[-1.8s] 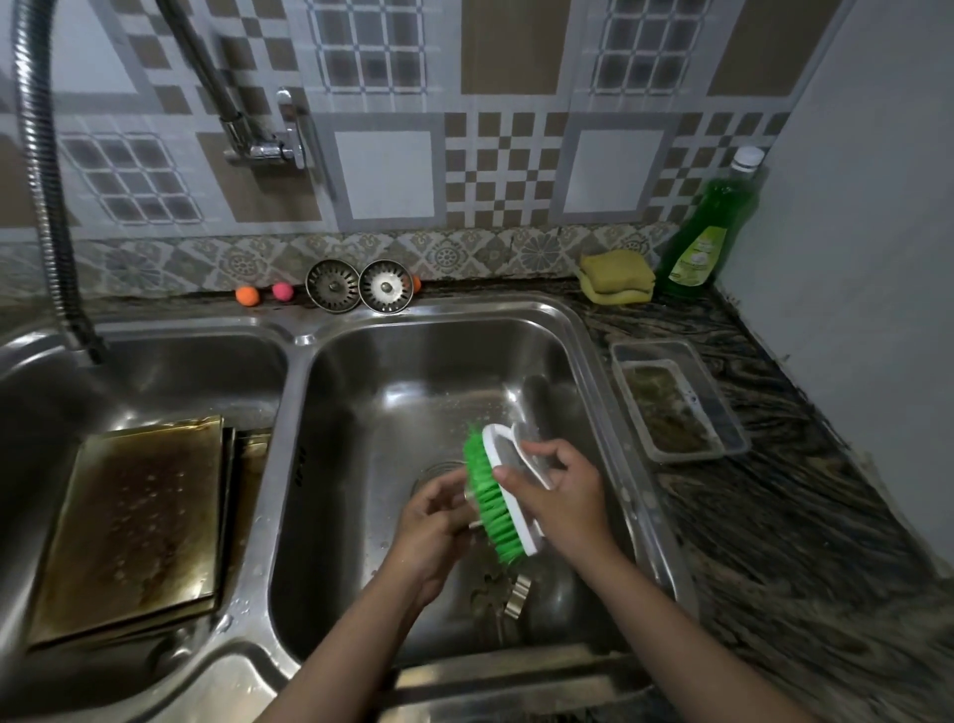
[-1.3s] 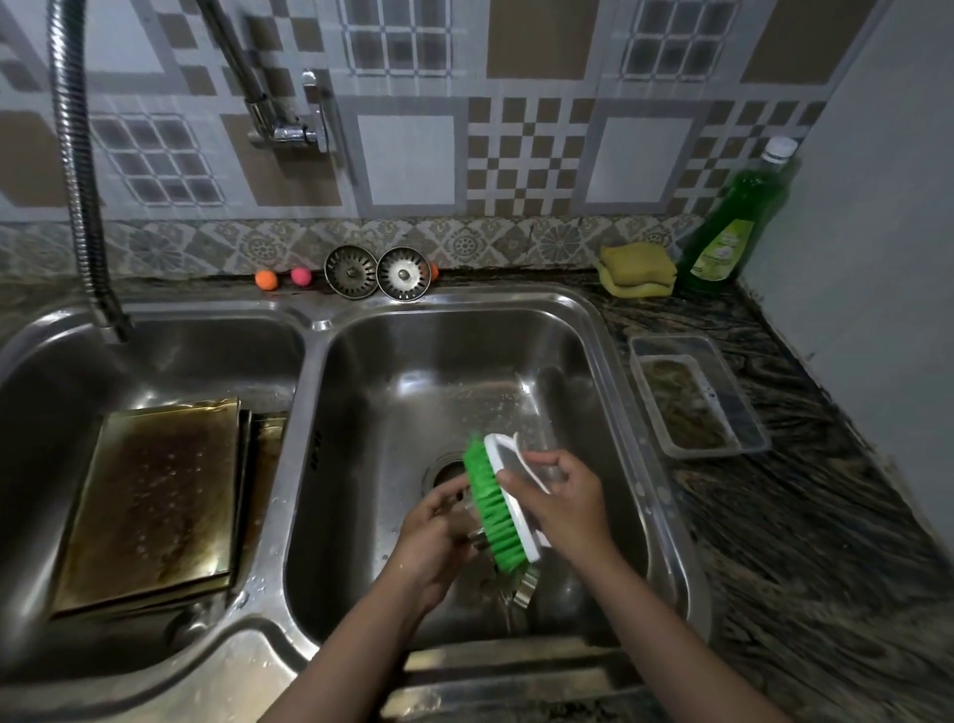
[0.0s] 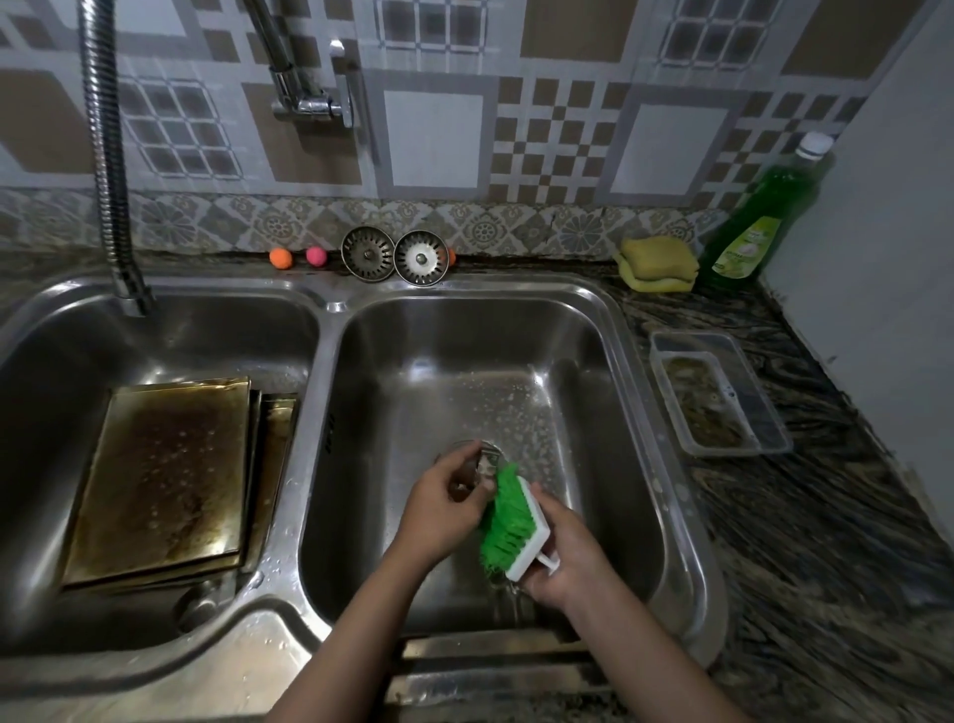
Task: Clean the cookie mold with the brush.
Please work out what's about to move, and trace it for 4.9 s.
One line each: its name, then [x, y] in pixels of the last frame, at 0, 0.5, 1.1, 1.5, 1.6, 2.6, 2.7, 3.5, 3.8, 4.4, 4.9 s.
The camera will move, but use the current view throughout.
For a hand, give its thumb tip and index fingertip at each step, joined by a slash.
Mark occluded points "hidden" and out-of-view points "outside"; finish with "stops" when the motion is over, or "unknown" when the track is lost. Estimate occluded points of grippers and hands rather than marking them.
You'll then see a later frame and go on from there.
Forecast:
green and white scrub brush: [516, 525] [516, 486] [519, 462] [528, 494] [524, 495] [581, 479] [593, 471] [702, 393] [672, 385] [532, 455] [539, 461]
candy-shaped metal cookie mold: [483, 467] [479, 499] [447, 488] [204, 529] [215, 552] [245, 533] stops
curved metal cookie mold: [505, 578] [505, 578] [505, 578] [505, 578] [505, 578] [514, 578] [517, 573] [525, 468] [524, 452] [486, 485] [491, 481]
left hand: [492, 480]/[488, 439] [483, 493]/[482, 457] [451, 489]/[449, 444] [199, 553]/[223, 500] [199, 580]/[232, 534] [504, 588]/[534, 533] [506, 579]/[539, 539] [541, 475]/[535, 443] [529, 457]/[524, 434] [492, 476]/[497, 464] [512, 510]/[486, 467]
right hand: [522, 481]/[491, 493] [502, 464]/[526, 451] [508, 441]/[533, 431] [517, 472]/[541, 460] [514, 473]/[537, 460] [576, 452]/[600, 442] [589, 442]/[613, 434] [683, 378]/[711, 365] [663, 364]/[690, 345] [527, 439]/[549, 424] [531, 438]/[552, 418]

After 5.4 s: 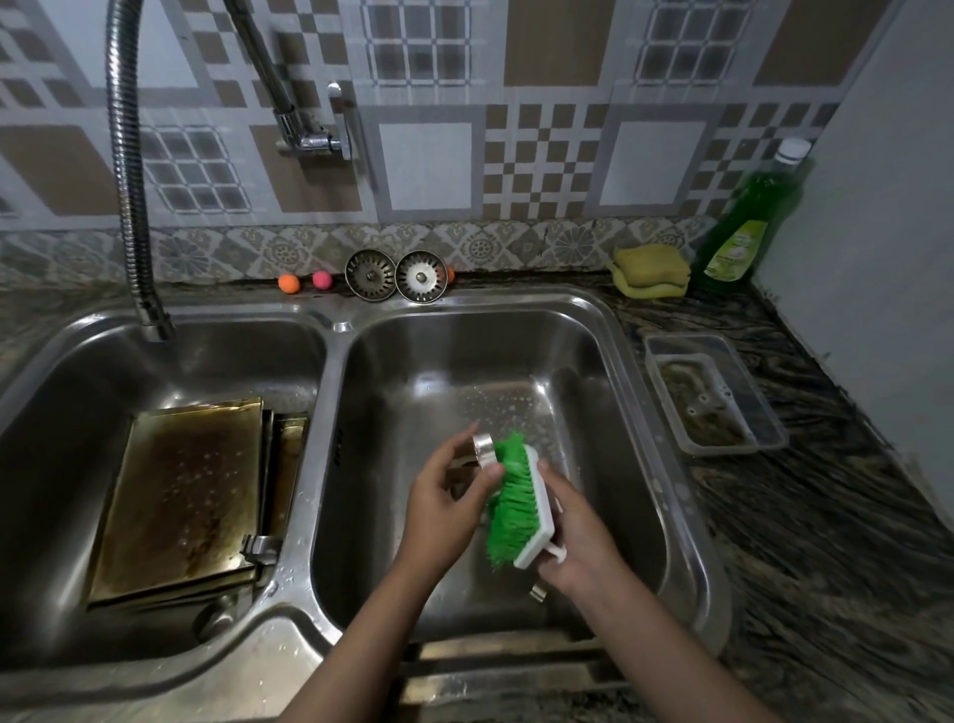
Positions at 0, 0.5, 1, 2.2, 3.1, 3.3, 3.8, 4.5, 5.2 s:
green and white scrub brush: [520, 502] [509, 492] [508, 502] [561, 504] [711, 414] [743, 372] [707, 368] [555, 469] [542, 496]
curved metal cookie mold: [483, 452] [470, 481] [472, 502] hidden hidden hidden hidden hidden hidden
small fluted metal cookie mold: [538, 592] [538, 592] [538, 592] [538, 592] [553, 516] [558, 468] [548, 454] [501, 491] [489, 501]
left hand: [498, 470]/[488, 432] [479, 478]/[475, 448] [481, 488]/[484, 469] [316, 482]/[317, 445] [562, 542]/[561, 497] [567, 492]/[559, 455] [561, 473]/[555, 437] [508, 488]/[510, 464] [525, 536]/[498, 478]
right hand: [530, 460]/[499, 471] [514, 471]/[536, 457] [513, 478]/[530, 462] [556, 478]/[581, 464] [704, 393]/[732, 384] [720, 353]/[750, 343] [685, 353]/[714, 339] [541, 448]/[565, 438] [530, 479]/[548, 451]

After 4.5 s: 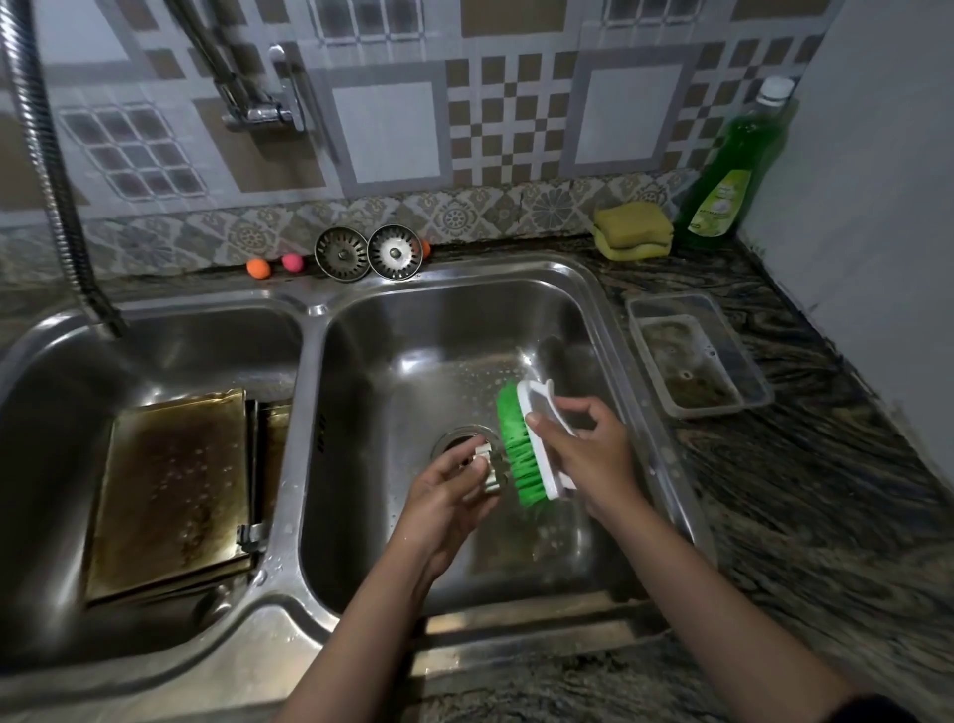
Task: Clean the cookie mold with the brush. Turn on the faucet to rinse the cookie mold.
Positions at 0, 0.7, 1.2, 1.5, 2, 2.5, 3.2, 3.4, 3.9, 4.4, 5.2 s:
green and white scrub brush: [534, 443] [520, 471] [520, 468] [503, 472] [498, 454] [465, 456] [503, 562] [606, 568] [756, 563] [769, 604] hidden
small fluted metal cookie mold: [486, 467] [473, 478] [460, 461] [466, 463] [472, 469] [342, 492] [237, 536] hidden hidden hidden hidden
chrome faucet handle: [285, 84] [285, 84] [285, 84] [285, 84] [285, 84] [285, 84] [285, 84] [285, 84] [285, 84] [285, 84] [259, 77]
flexible metal faucet spout: [48, 164] [48, 164] [48, 164] [48, 164] [48, 164] [48, 164] [48, 164] [48, 164] [48, 164] [48, 164] [76, 127]
left hand: [491, 463]/[494, 439] [510, 510]/[483, 454] [475, 467]/[455, 445] [467, 456]/[469, 440] [473, 459]/[478, 448] [351, 487]/[348, 460] [295, 555]/[281, 503] [318, 568]/[283, 505] [325, 587]/[284, 523] [211, 548]/[197, 506] [73, 301]/[60, 267]
right hand: [523, 421]/[548, 410] [512, 454]/[530, 424] [521, 442]/[538, 428] [505, 444]/[525, 425] [498, 435]/[518, 416] [459, 435]/[483, 406] [504, 506]/[530, 475] [596, 498]/[622, 470] [718, 499]/[757, 468] [404, 465]/[431, 413] [225, 86]/[232, 65]

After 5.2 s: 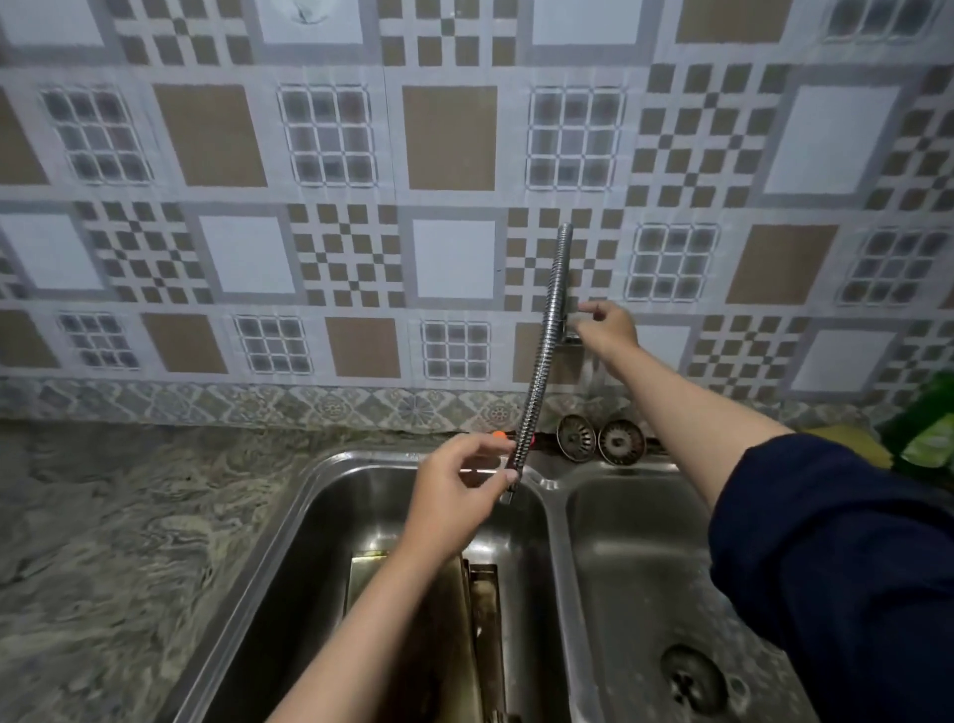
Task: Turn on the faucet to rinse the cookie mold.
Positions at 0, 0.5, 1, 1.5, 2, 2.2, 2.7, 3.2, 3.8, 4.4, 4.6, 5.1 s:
candy-shaped metal cookie mold: outside outside [494, 685] [478, 639] [525, 574] [518, 577] [451, 580] [492, 571] [495, 568] [455, 572] [469, 566] [612, 613]
chrome faucet handle: [584, 318] [595, 344] stops
left hand: [512, 473]/[514, 447] [508, 478]/[514, 459] [430, 677]/[434, 651] [451, 634]/[459, 624] [502, 576]/[505, 567] [491, 577]/[497, 568] [423, 583]/[426, 570] [469, 579]/[469, 565] [465, 571]/[468, 557] [421, 576]/[425, 561] [441, 574]/[444, 559] [491, 613]/[499, 601]
right hand: [567, 323]/[573, 310] [566, 401]/[568, 398] outside/[483, 698] [488, 630]/[480, 617] [539, 588]/[539, 562] [535, 591]/[536, 564] [470, 591]/[473, 567] [512, 586]/[516, 563] [517, 575]/[519, 558] [474, 581]/[479, 569] [492, 576]/[497, 558] [639, 617]/[638, 593]

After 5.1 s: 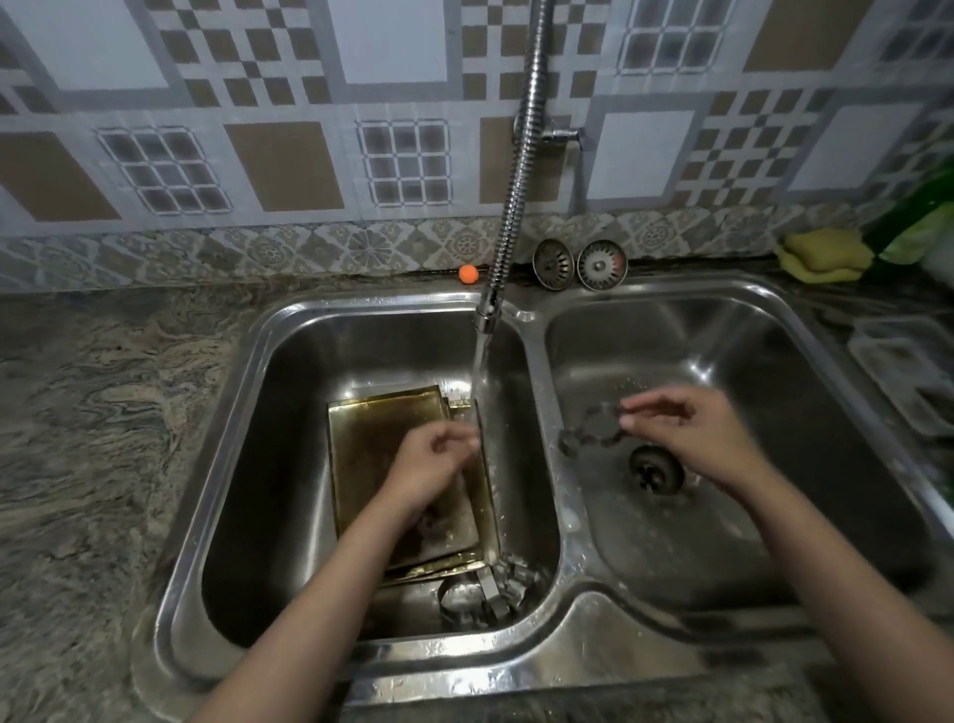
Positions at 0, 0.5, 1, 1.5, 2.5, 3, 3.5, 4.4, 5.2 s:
candy-shaped metal cookie mold: [598, 426] [618, 547] [614, 537] [614, 548] stops
small fluted metal cookie mold: hidden hidden hidden [487, 460] [480, 399] [448, 394] [495, 386] [506, 377] [609, 524]
left hand: [476, 440]/[482, 429] [506, 585]/[513, 587] [508, 583]/[527, 542] [500, 475]/[492, 440] [472, 382]/[470, 386] [435, 384]/[436, 382] [484, 376]/[482, 372] [448, 461]/[453, 452] [504, 576]/[515, 574]
right hand: [622, 426]/[623, 406] [628, 530]/[608, 529] [619, 525]/[603, 505] [566, 455]/[557, 441] [491, 404]/[490, 383] [461, 404]/[461, 381] [506, 395]/[508, 371] [531, 390]/[530, 365] [611, 514]/[599, 507]

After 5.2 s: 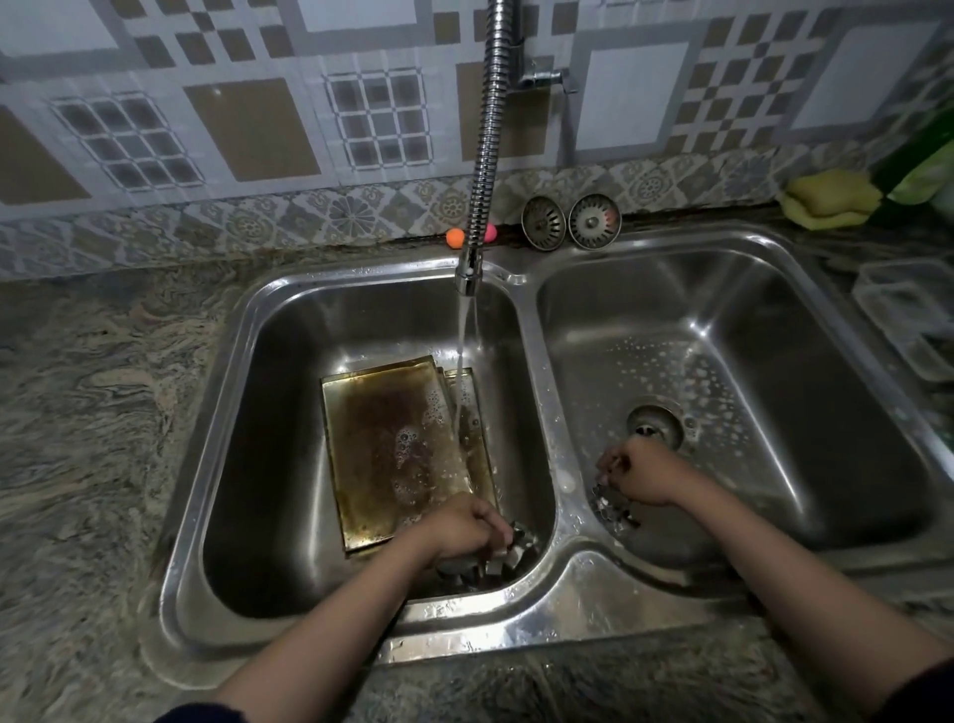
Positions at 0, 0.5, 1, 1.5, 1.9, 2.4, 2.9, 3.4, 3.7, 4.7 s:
curved metal cookie mold: hidden [480, 398] [479, 365] [466, 360] [443, 360] [472, 353] [489, 358] [435, 344] [508, 362] hidden
ridged metal cookie mold: hidden [501, 530] [501, 530] [501, 530] [501, 530] [501, 530] [501, 530] [501, 530] [501, 530] [482, 432]
left hand: [503, 541]/[514, 538] [464, 411]/[468, 394] [457, 362]/[460, 347] [449, 342]/[439, 351] [424, 339]/[414, 349] [452, 336]/[442, 345] [471, 342]/[460, 351] [408, 339]/[411, 341] [456, 443]/[461, 442] [487, 453]/[491, 438]
right hand: [608, 477]/[597, 470] [496, 401]/[484, 379] [500, 360]/[496, 344] [485, 361]/[480, 342] [463, 356]/[460, 341] [491, 350]/[487, 335] [510, 356]/[507, 340] [456, 346]/[456, 335] [538, 360]/[536, 336] [567, 407]/[557, 402]

